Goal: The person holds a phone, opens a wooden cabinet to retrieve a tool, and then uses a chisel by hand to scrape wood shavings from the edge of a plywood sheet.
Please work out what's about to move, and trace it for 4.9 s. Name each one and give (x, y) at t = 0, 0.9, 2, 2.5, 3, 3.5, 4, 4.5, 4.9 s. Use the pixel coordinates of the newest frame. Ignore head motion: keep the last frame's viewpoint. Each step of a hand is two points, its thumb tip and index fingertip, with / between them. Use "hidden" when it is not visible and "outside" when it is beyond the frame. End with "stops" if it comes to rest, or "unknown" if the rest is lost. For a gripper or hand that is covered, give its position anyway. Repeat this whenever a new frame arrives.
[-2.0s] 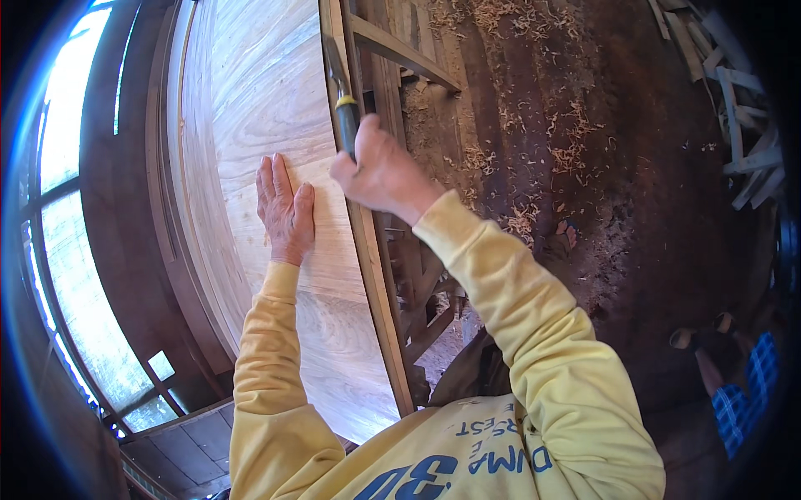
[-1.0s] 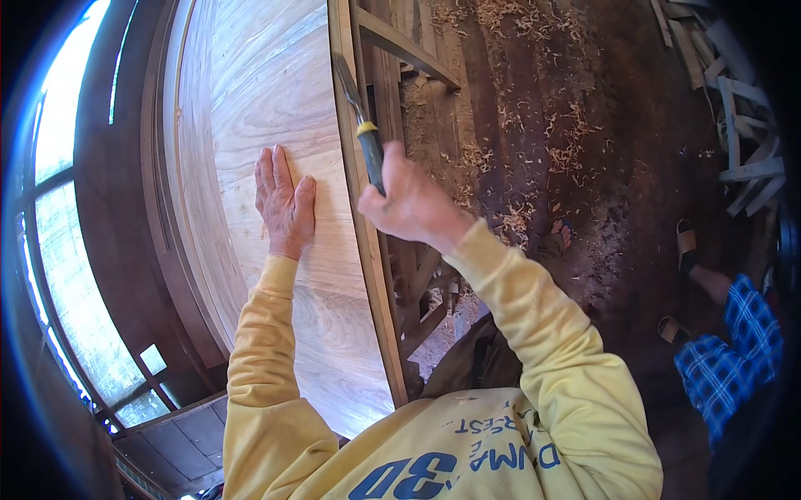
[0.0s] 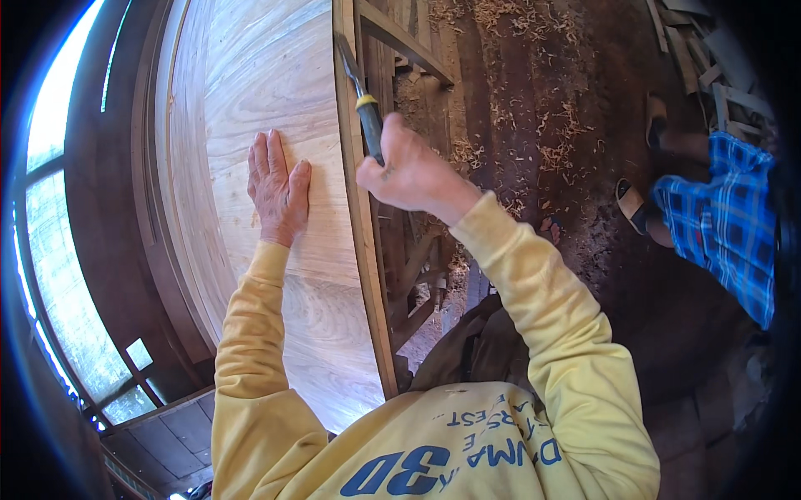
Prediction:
chisel with black and yellow handle: (365, 102) (362, 117) (366, 87) (352, 102) (364, 119) (361, 79) (355, 51) (350, 66) (378, 294)
right hand: (373, 156)/(396, 139) (367, 173)/(391, 154) (369, 145)/(391, 133) (367, 154)/(386, 141) (371, 163)/(391, 149) (367, 140)/(390, 130) (357, 111)/(377, 103) (339, 114)/(368, 107) (384, 336)/(396, 309)

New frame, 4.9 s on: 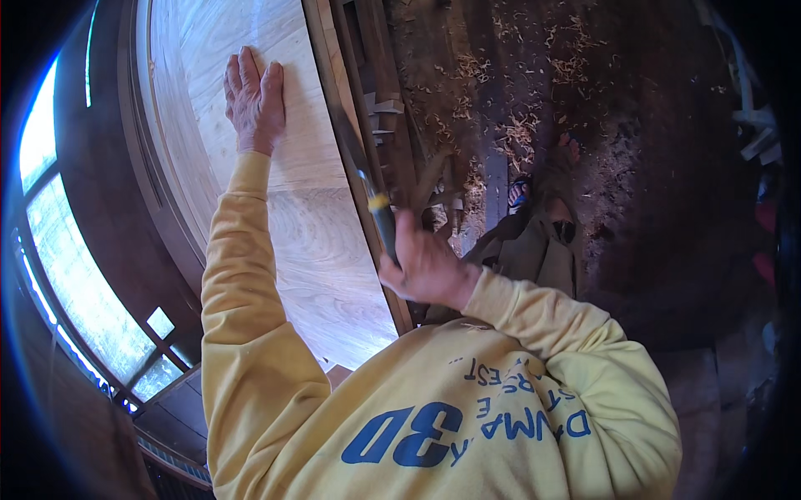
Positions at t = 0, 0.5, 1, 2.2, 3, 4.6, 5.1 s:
chisel with black and yellow handle: (378, 203) (359, 97) outside outside hidden hidden hidden
right hand: (388, 250)/(400, 218) (375, 150)/(391, 118) outside outside outside unknown

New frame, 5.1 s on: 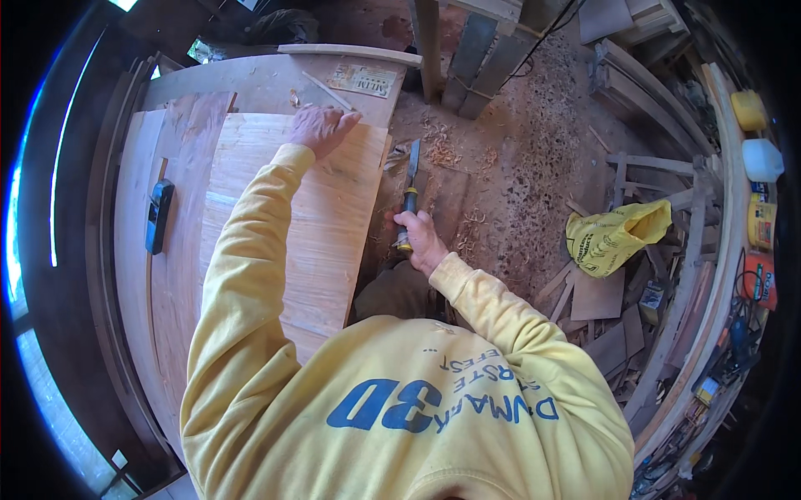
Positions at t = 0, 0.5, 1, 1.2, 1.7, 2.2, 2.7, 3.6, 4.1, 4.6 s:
chisel with black and yellow handle: (411, 192) (388, 176) (387, 177) (413, 183) (474, 207) (464, 249) (461, 318) (403, 392) (360, 423) (333, 456)
left hand: (356, 112)/(338, 115) (372, 107)/(344, 121) (370, 109)/(347, 116) (389, 110)/(362, 127) (330, 264)/(296, 239) (326, 263)/(289, 239) (299, 355)/(274, 329) (265, 366)/(237, 349) (266, 371)/(238, 351) (265, 365)/(237, 341)
right hand: (397, 211)/(394, 210) (375, 192)/(375, 197) (377, 192)/(373, 201) (393, 209)/(391, 210) (463, 226)/(469, 228) (462, 266)/(462, 268) (451, 329)/(455, 333) (394, 412)/(399, 406) (354, 443)/(360, 428) (333, 473)/(338, 458)

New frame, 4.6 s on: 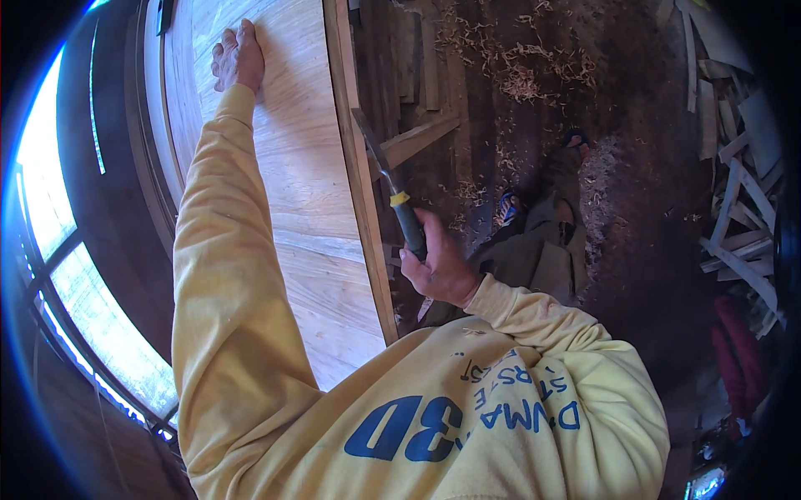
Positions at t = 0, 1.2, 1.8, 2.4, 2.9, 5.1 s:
chisel with black and yellow handle: (399, 200) (360, 93) (356, 60) (352, 76) (361, 83) (384, 210)
right hand: (403, 249)/(412, 208) (371, 158)/(386, 120) (359, 119)/(381, 86) (360, 131)/(377, 104) (369, 135)/(383, 108) (395, 257)/(407, 225)

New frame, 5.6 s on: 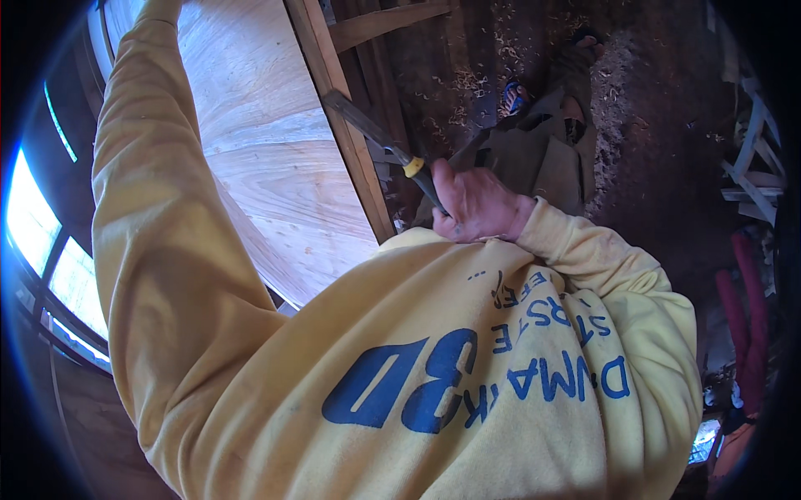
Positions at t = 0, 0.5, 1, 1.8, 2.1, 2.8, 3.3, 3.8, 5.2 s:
chisel with black and yellow handle: (414, 167) (453, 213) (426, 16) hidden hidden hidden hidden hidden hidden
right hand: (442, 205)/(442, 174) (500, 246)/(495, 213) (429, 70)/(436, 36) outside unknown

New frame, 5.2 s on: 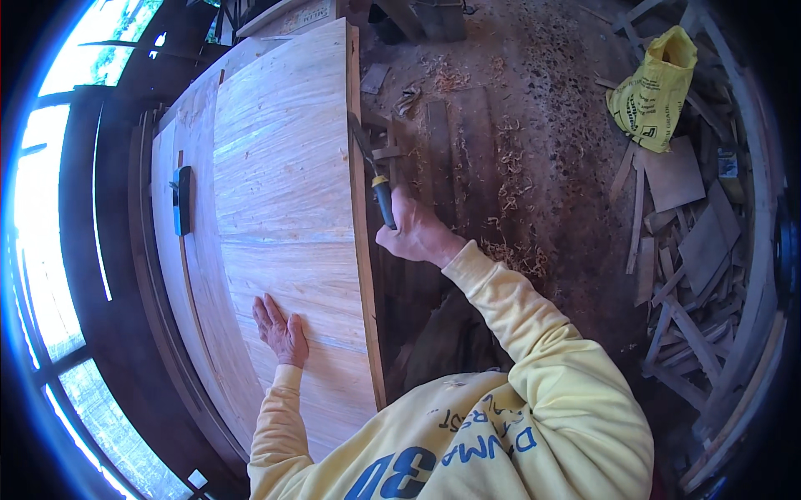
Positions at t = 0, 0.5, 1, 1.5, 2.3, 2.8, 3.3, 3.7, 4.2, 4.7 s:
chisel with black and yellow handle: (379, 181) (371, 156) (362, 93) (356, 84) (437, 233) (537, 88) (498, 66) (457, 23) (408, 12) outside
left hand: (294, 308)/(264, 290) (312, 202)/(281, 173) (309, 126)/(282, 101) (308, 129)/(282, 105) (308, 133)/(281, 109) (309, 130)/(279, 112) (320, 49)/(306, 42) (293, 60)/(282, 57) (295, 115)/(261, 123) (375, 44)/(336, 40)
right hand: (387, 223)/(396, 201) (368, 196)/(381, 179) (361, 135)/(373, 122) (352, 119)/(367, 109) (483, 256)/(474, 237) (547, 119)/(557, 115) (511, 82)/(523, 82) (474, 27)/(483, 31) (427, 10)/(431, 12) outside

